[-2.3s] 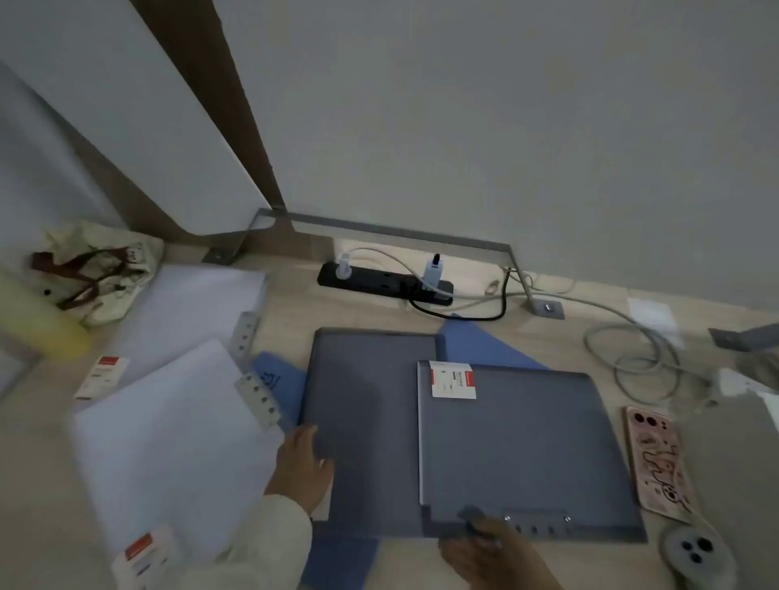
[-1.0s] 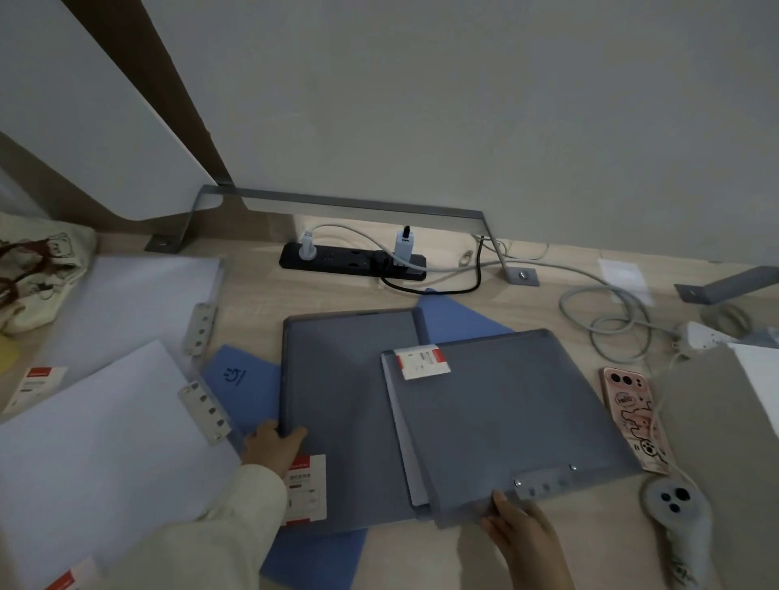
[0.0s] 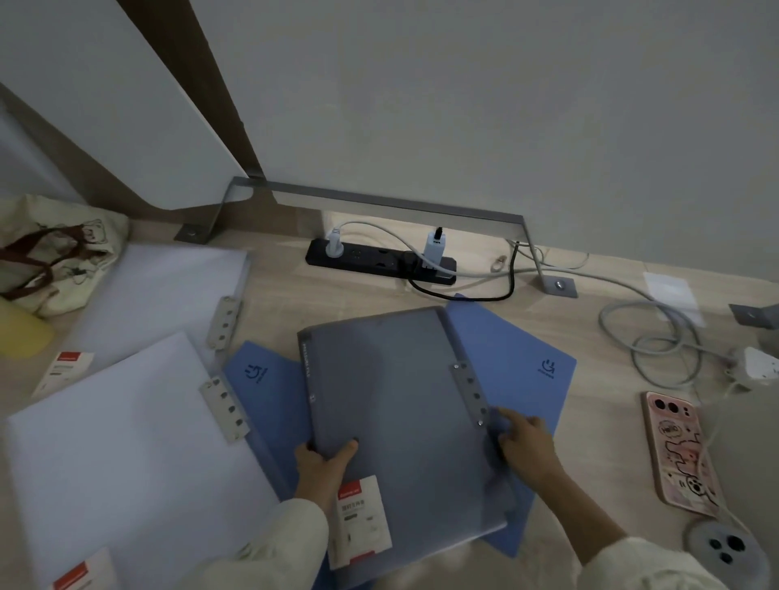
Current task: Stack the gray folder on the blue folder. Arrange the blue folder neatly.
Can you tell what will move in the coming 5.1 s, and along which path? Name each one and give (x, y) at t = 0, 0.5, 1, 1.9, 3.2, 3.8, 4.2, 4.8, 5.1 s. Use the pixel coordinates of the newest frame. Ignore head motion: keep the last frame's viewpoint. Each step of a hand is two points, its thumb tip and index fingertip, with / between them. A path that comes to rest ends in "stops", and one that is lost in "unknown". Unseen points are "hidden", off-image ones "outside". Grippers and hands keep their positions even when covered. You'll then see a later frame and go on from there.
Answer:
gray folder: (408, 435) (410, 437) (314, 431) (187, 489) (165, 471) (157, 439) stops
blue folder: (274, 414) (274, 414) (278, 438) (284, 469) (389, 448) (495, 435) (484, 424) (564, 356) (547, 421)
blue folder: (517, 383) (517, 383) (517, 383) (517, 383) (517, 383) hidden hidden (560, 280) (525, 392)
left hand: (358, 441)/(316, 440) (357, 432)/(337, 425) (228, 446)/(209, 439) (65, 531)/(49, 535) (78, 506)/(24, 491) (420, 424)/(414, 399) (429, 411)/(406, 399) (432, 383)/(428, 373) (431, 411)/(421, 405)
right hand: (505, 434)/(497, 407) (484, 435)/(482, 440) (386, 439)/(382, 436) (324, 408)/(342, 374) (487, 403)/(487, 406) (559, 445)/(553, 446) (540, 438)/(537, 432) (599, 419)/(595, 384) (596, 415)/(589, 387)

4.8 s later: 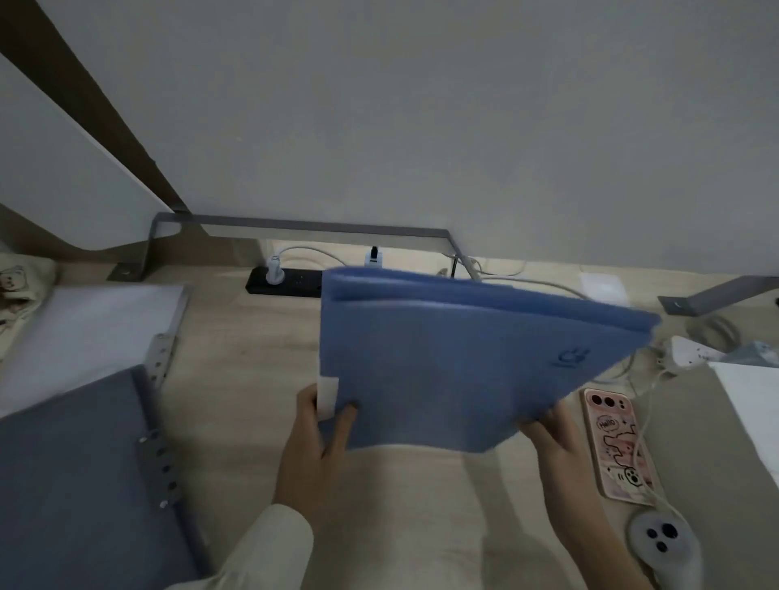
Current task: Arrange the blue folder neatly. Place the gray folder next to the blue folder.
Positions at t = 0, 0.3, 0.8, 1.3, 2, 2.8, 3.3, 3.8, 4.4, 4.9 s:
gray folder: (85, 493) (85, 493) (85, 493) (85, 493) (48, 544) (132, 527) (171, 512) (304, 476) (302, 476) (292, 467)
blue folder: (456, 365) (452, 428) (470, 458) (490, 479) (425, 430) (425, 430) (425, 430) (425, 430) (425, 430) (492, 479)
blue folder: (469, 290) (450, 402) hidden hidden hidden hidden hidden hidden hidden hidden
left hand: (351, 404)/(343, 394) (356, 432)/(349, 427) (395, 444)/(396, 459) (420, 463)/(405, 481) (116, 491)/(114, 471) outside (81, 524)/(67, 527) (241, 456)/(231, 442) (253, 453)/(216, 420) (422, 519)/(409, 496)
right hand: (517, 421)/(509, 387) (514, 418)/(508, 390) (542, 456)/(540, 455) (553, 476)/(551, 471) (288, 452)/(281, 439) (174, 496)/(180, 493) (179, 505)/(250, 478) (373, 475)/(387, 470) (471, 453)/(471, 459) (553, 481)/(565, 493)

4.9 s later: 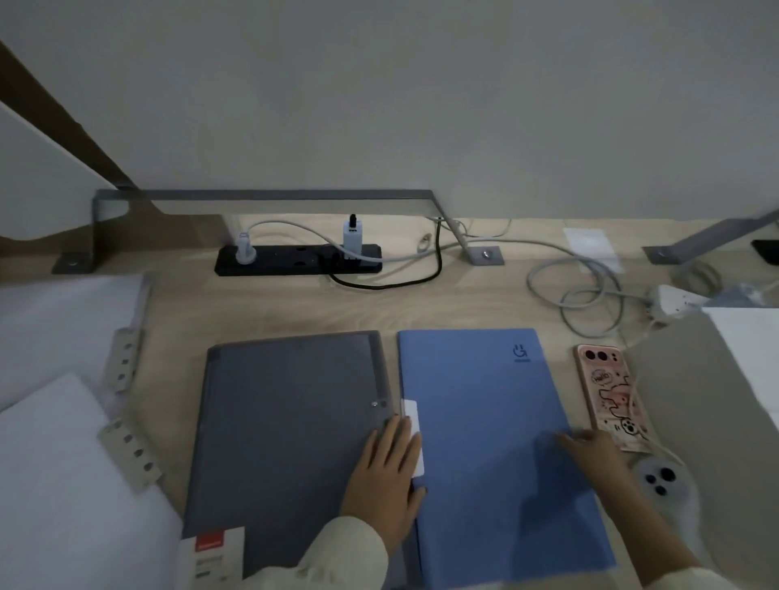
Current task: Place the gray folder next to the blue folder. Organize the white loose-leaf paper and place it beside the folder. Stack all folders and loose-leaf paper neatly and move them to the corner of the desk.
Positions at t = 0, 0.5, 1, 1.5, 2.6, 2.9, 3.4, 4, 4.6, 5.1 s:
blue folder: (493, 444) (502, 446) (424, 422) (301, 473) (353, 416) stops
clear folder of white paper: (73, 499) (73, 499) (73, 499) (73, 499) (73, 499) (101, 531) (77, 414) (81, 387) (90, 490) (61, 530)
clear folder of white paper: (67, 335) (67, 335) (67, 335) (67, 335) (67, 335) (67, 335) (61, 310) (53, 280) hidden hidden
left hand: (426, 492)/(410, 470) (429, 479)/(412, 434) (340, 410)/(338, 404) (214, 483)/(197, 476) (47, 532)/(7, 513) outside outside outside outside (23, 547)/outside
right hand: (552, 439)/(563, 449) (563, 431)/(553, 417) (503, 394)/(496, 377) (377, 446)/(378, 438) (242, 426)/(252, 401) (147, 488)/(155, 474) (126, 417)/(138, 414) (134, 383)/(137, 383) (189, 474)/(190, 467) (233, 469)/(208, 453)

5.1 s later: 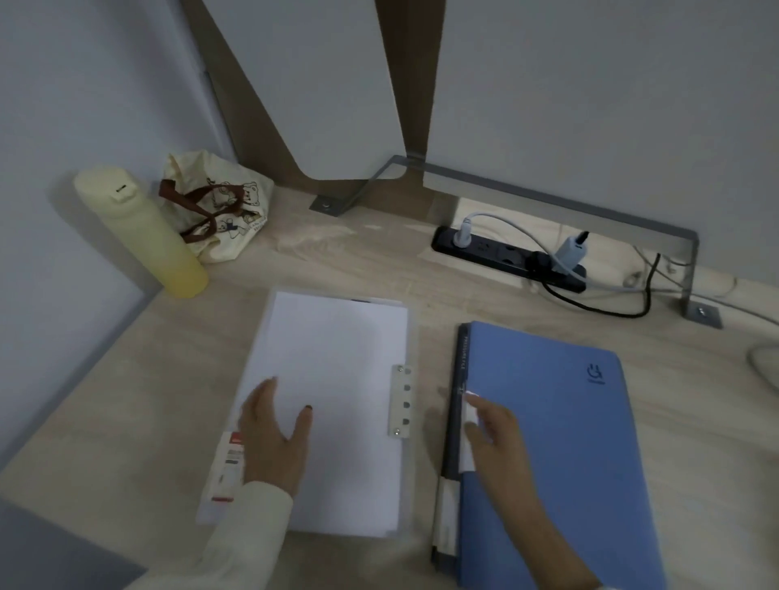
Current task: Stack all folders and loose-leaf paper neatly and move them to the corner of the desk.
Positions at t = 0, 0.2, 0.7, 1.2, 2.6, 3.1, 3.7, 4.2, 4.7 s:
gray folder: (453, 450) (453, 450) (455, 416) (467, 421) hidden hidden (291, 215) (387, 337) (387, 332)
gray folder: hidden hidden hidden hidden hidden hidden (296, 207) (376, 314) (380, 309)
blue folder: (554, 456) (554, 456) (544, 457) (564, 466) (331, 410) (341, 406) (334, 374) (382, 381) (391, 369)
blue folder: hidden hidden hidden hidden hidden hidden hidden (351, 364) (304, 372)
clear folder of white paper: (323, 408) (323, 408) (323, 408) (323, 408) hidden (245, 345) (228, 289) (367, 291) (371, 285)
left hand: (306, 412)/(274, 382) (457, 433)/(440, 396) (497, 451)/(436, 426) (540, 462)/(467, 424) (275, 382)/(278, 382) (286, 397)/(258, 368) (266, 430)/(221, 354) (283, 403)/(286, 382) (293, 394)/(274, 383)
right hand: (467, 420)/(452, 399) (592, 451)/(596, 432) (618, 486)/(612, 492) (625, 477)/(622, 487) (384, 410)/(397, 403) (396, 388)/(397, 393) (410, 347)/(398, 342) unknown

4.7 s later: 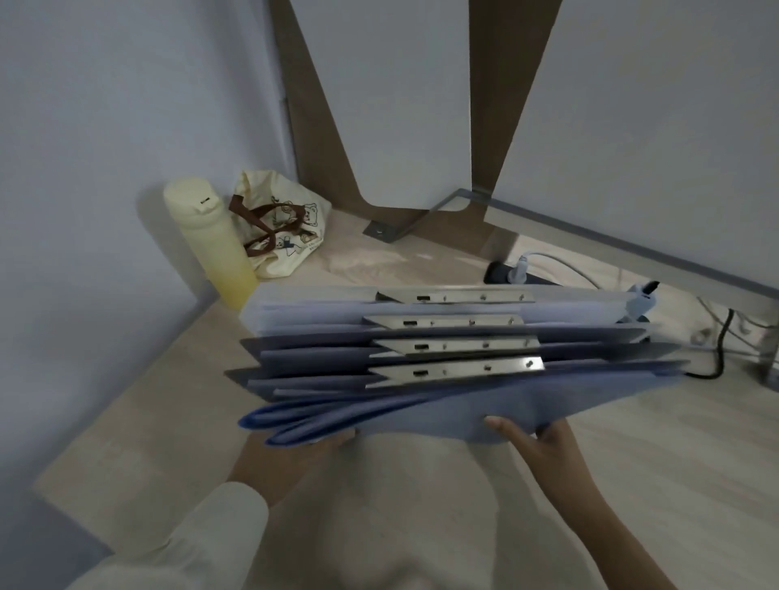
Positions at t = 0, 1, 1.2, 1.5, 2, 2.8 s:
blue folder: (456, 411) (370, 329) (364, 323) (364, 321) (368, 302) (370, 303)
left hand: (359, 427)/(333, 412) (332, 299)/(323, 298) (311, 285)/(311, 295) (249, 332)/(258, 324) (249, 309)/(266, 307) (297, 294)/(294, 278)
right hand: (488, 421)/(501, 387) (418, 329)/(412, 357) (428, 325)/(437, 367) (427, 335)/(441, 321) (422, 317)/(444, 303) (412, 328)/(446, 313)

